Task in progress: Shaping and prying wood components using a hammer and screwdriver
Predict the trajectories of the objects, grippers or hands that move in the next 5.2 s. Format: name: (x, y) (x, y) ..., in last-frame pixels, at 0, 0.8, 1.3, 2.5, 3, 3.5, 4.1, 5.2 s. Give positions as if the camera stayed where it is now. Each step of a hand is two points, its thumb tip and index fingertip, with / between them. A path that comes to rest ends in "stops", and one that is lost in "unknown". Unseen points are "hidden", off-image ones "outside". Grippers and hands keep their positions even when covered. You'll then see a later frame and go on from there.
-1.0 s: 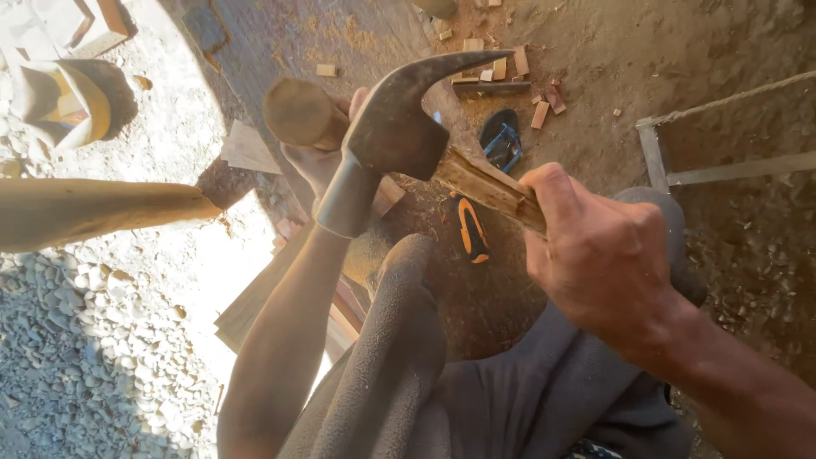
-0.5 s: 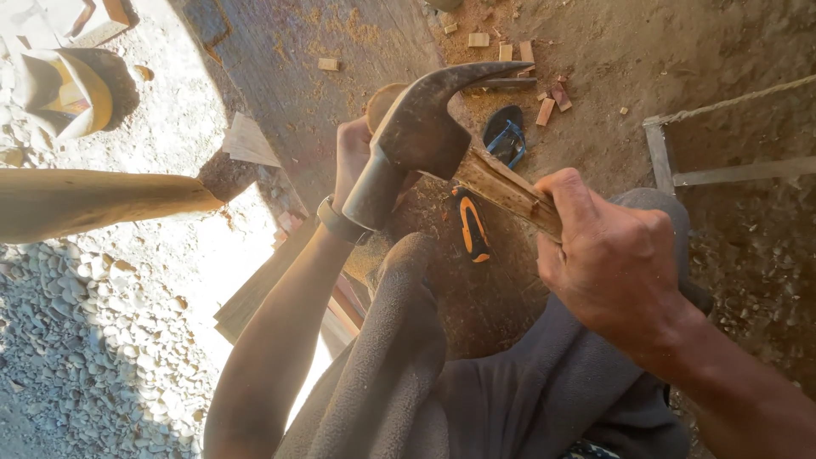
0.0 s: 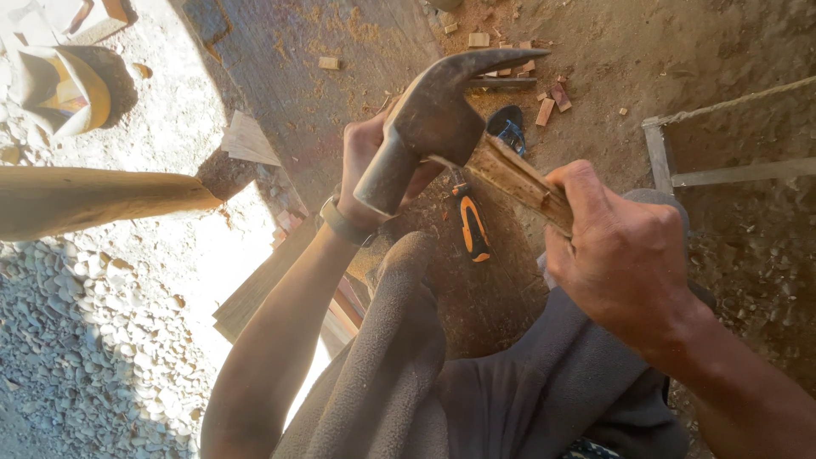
claw hammer with wooden handle: (482, 153) (484, 153) (449, 181) (569, 293) (577, 280) (585, 276) (594, 264) (601, 252)
wide chisel with wooden handle: (384, 117) (379, 130) hidden (242, 268) (234, 307) (275, 131) (343, 110) (217, 178)
orange and black screwdriver: (464, 199) (464, 199) (464, 199) (464, 199) (464, 199) (464, 199) (464, 199) (262, 125)
notched wooden plank: (283, 265) (283, 265) (283, 265) (298, 266) (277, 263) (262, 283) stops
left hand: (447, 165)/(433, 140) (439, 173)/(428, 135) (416, 151)/(476, 71) (264, 284)/(260, 281) (252, 289)/(257, 295) (293, 129)/(304, 99) (418, 138)/(440, 96) (336, 115)/(309, 96)
right hand: (561, 224)/(557, 181) (555, 228)/(556, 186) (527, 214)/(531, 205) (579, 328)/(600, 327) (582, 321)/(599, 316) (592, 314)/(609, 304) (596, 297)/(611, 294) (605, 292)/(618, 288)

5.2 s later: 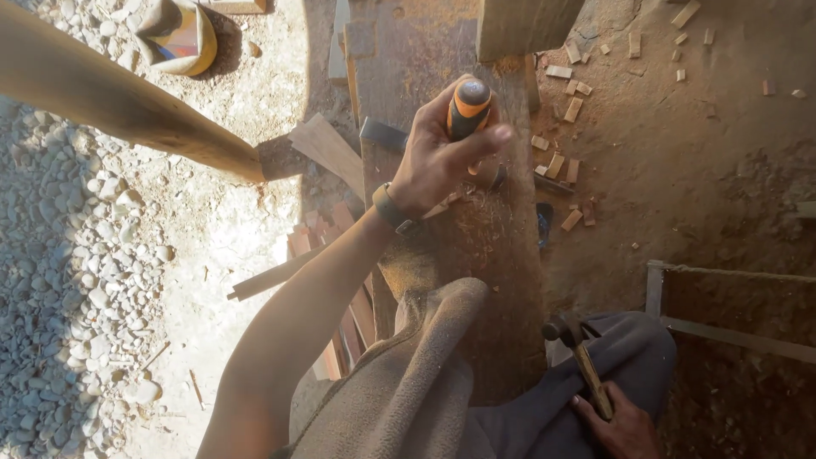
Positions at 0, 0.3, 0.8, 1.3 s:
orange and black screwdriver: (469, 125) (461, 137) (475, 146) (480, 148)
left hand: (503, 144)/(493, 123) (510, 145)/(481, 154) (524, 159)/(484, 169) (530, 166)/(492, 172)

